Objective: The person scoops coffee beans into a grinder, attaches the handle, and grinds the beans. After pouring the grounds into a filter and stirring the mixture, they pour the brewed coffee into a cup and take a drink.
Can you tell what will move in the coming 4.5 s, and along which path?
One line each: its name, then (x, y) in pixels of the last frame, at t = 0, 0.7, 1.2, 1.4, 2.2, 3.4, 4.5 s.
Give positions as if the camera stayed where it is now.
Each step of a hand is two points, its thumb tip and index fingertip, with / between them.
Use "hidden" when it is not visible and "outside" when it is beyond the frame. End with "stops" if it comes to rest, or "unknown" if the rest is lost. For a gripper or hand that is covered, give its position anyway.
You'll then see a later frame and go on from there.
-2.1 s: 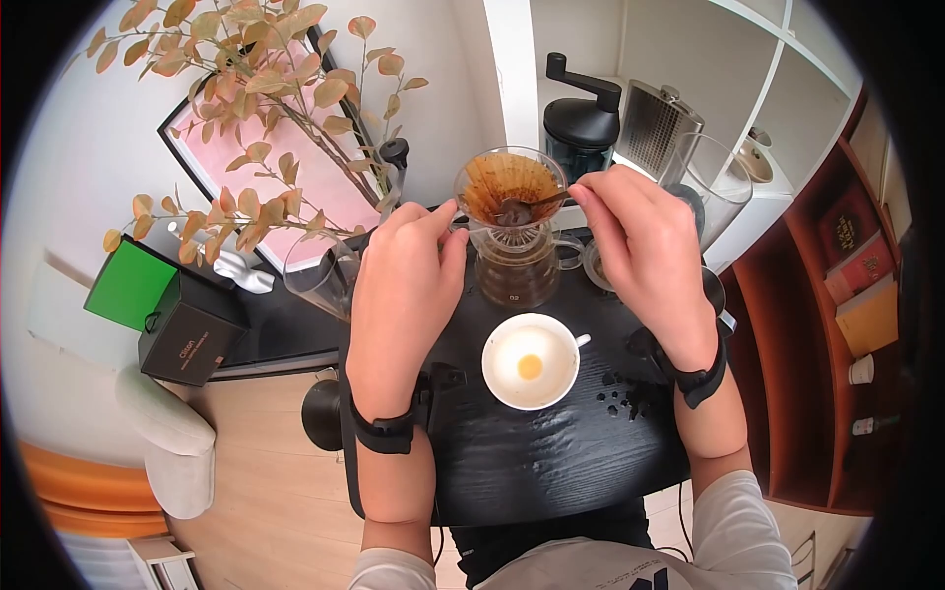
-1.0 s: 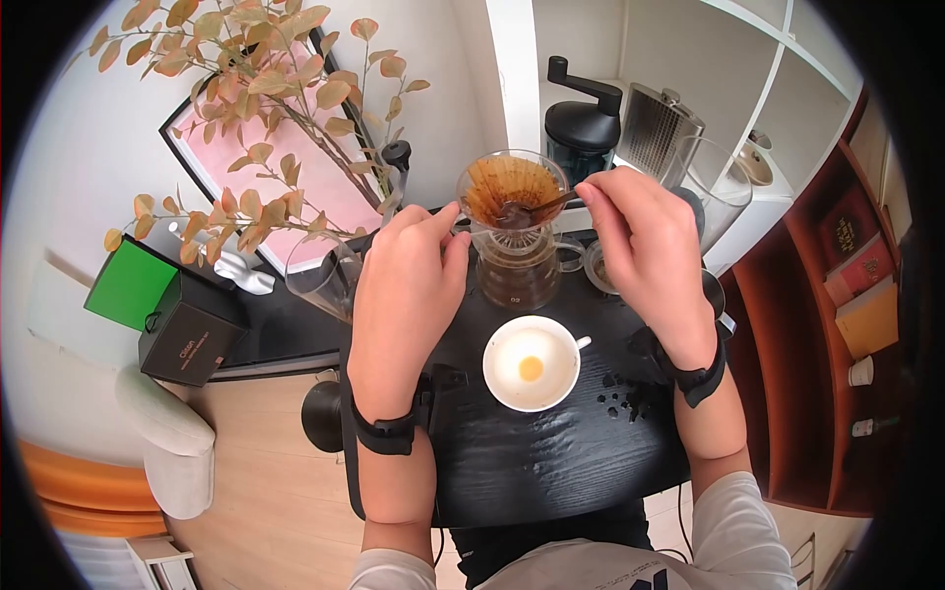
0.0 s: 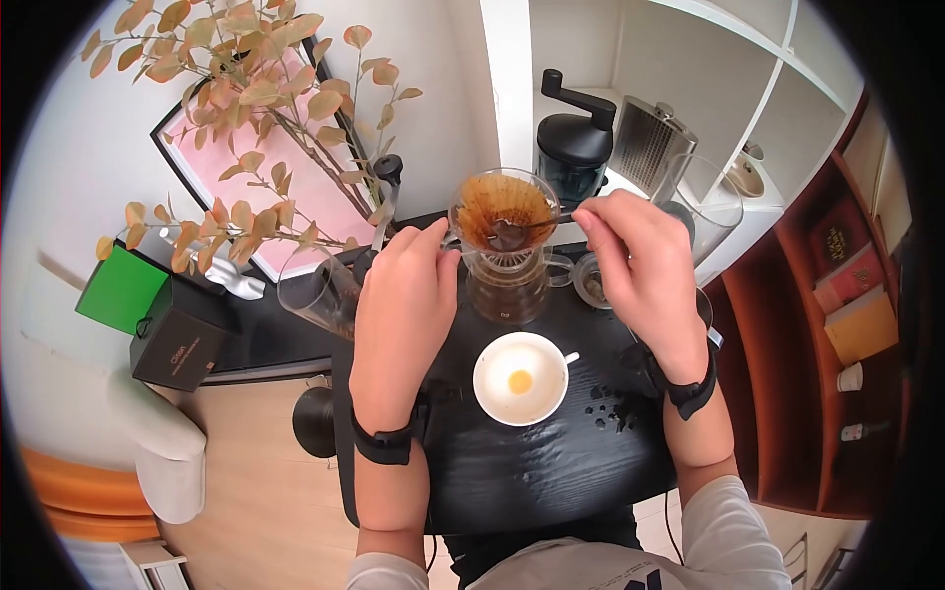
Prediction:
small dark metal spoon: (551, 221) (559, 204) (556, 200) (562, 211) (554, 220) (553, 207) (545, 208)

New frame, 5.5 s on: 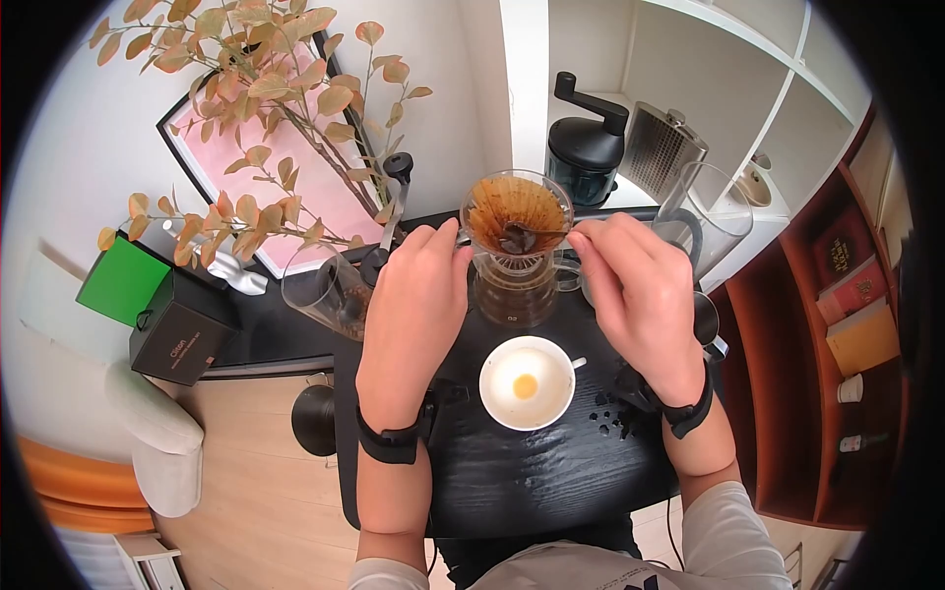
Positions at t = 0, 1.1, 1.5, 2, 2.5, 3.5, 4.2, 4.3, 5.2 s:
small dark metal spoon: (549, 233) (563, 235) (570, 227) (572, 221) (573, 225) (590, 214) (574, 220) (567, 222) (574, 236)
left hand: (465, 251)/(456, 231) (462, 248)/(454, 230) (453, 247)/(446, 215) (437, 253)/(429, 220) (431, 250)/(424, 225) (448, 252)/(433, 218) (463, 247)/(454, 228) stops
right hand: (575, 243)/(582, 236) (590, 239)/(593, 235) (612, 226)/(613, 225) (607, 211)/(610, 216) (598, 208)/(608, 215) (624, 196)/(624, 198) (602, 198)/(609, 202) (600, 200)/(607, 202) (603, 216)/(611, 220)

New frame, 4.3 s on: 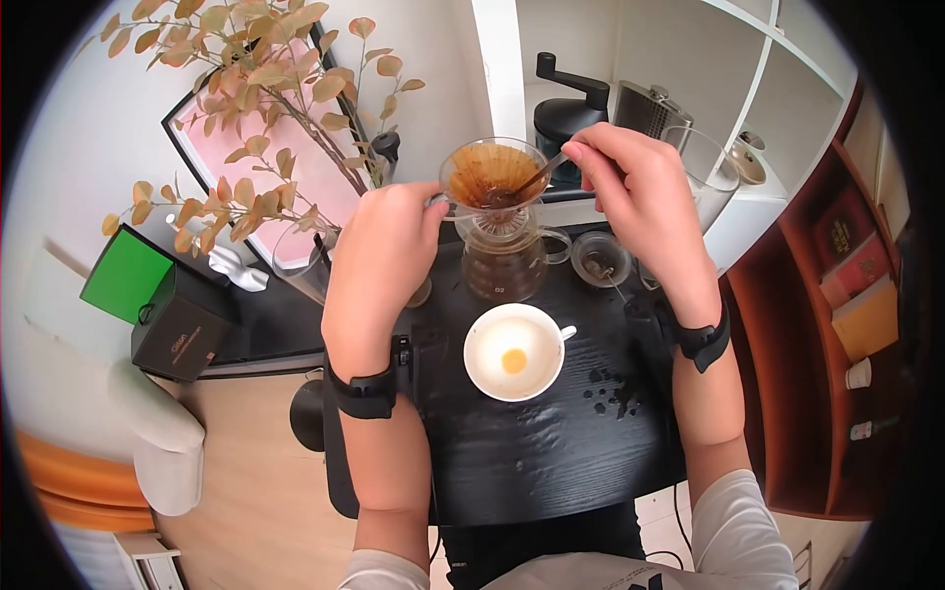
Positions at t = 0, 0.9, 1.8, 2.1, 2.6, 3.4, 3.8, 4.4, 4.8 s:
right hand: (570, 148)/(580, 153) (572, 158)/(582, 164) (570, 153)/(584, 161) (560, 170)/(574, 178) (564, 161)/(580, 174) (561, 175)/(571, 179) (558, 170)/(572, 180) (557, 172)/(569, 178) (563, 166)/(576, 176)

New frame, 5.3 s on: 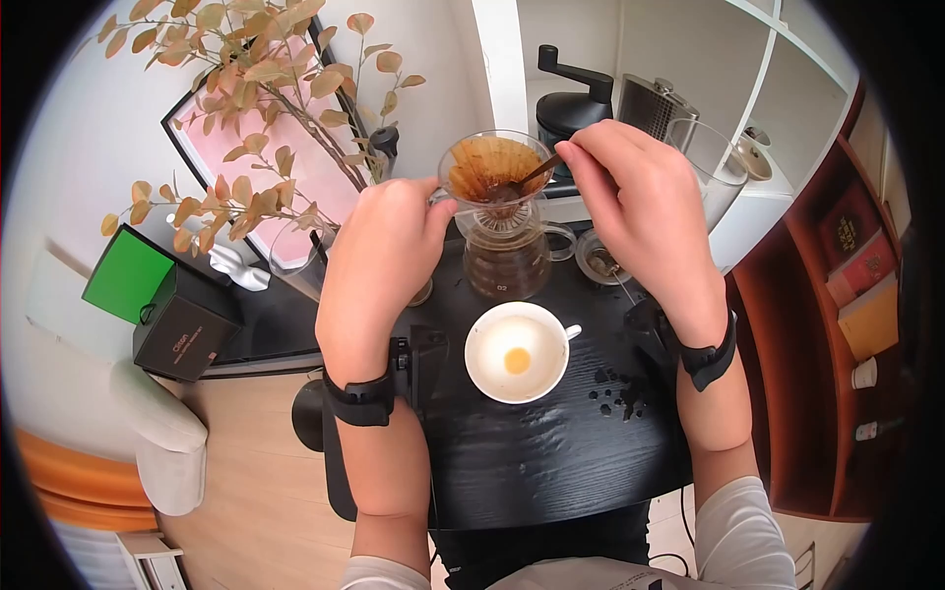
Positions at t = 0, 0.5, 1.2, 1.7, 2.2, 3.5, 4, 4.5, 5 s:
right hand: (567, 150)/(585, 164) (564, 163)/(578, 171) (561, 159)/(578, 169) (559, 163)/(572, 174) (564, 154)/(581, 166) (565, 157)/(586, 167) (565, 157)/(582, 165) stops

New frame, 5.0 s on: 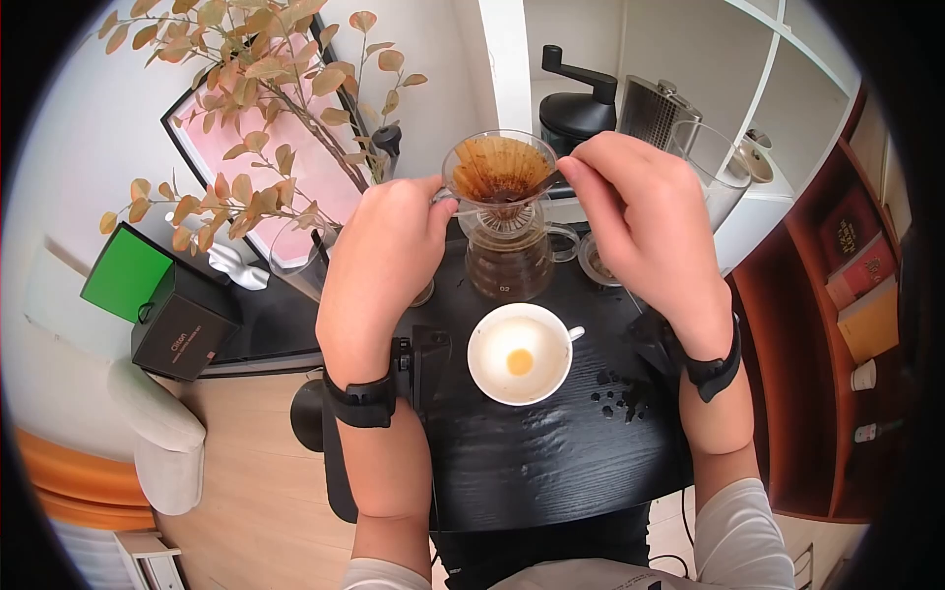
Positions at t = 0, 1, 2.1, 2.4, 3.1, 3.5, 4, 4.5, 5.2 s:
small dark metal spoon: (545, 181) (540, 180) (552, 174) (546, 173) (540, 181) (541, 182) (540, 171) (547, 176) (558, 159)
left hand: (447, 201)/(432, 179) (447, 202)/(431, 183) (445, 200)/(431, 206) (444, 201)/(430, 206) (440, 198)/(430, 194) (440, 198)/(429, 197) (440, 200)/(429, 196) (440, 198)/(432, 187) (429, 199)/(437, 173)
right hand: (571, 166)/(584, 175) (563, 168)/(577, 174) (578, 156)/(594, 169) (579, 152)/(594, 163) (568, 163)/(586, 173) (568, 165)/(580, 174) (572, 157)/(590, 168) (577, 160)/(591, 171) (601, 143)/(609, 151)

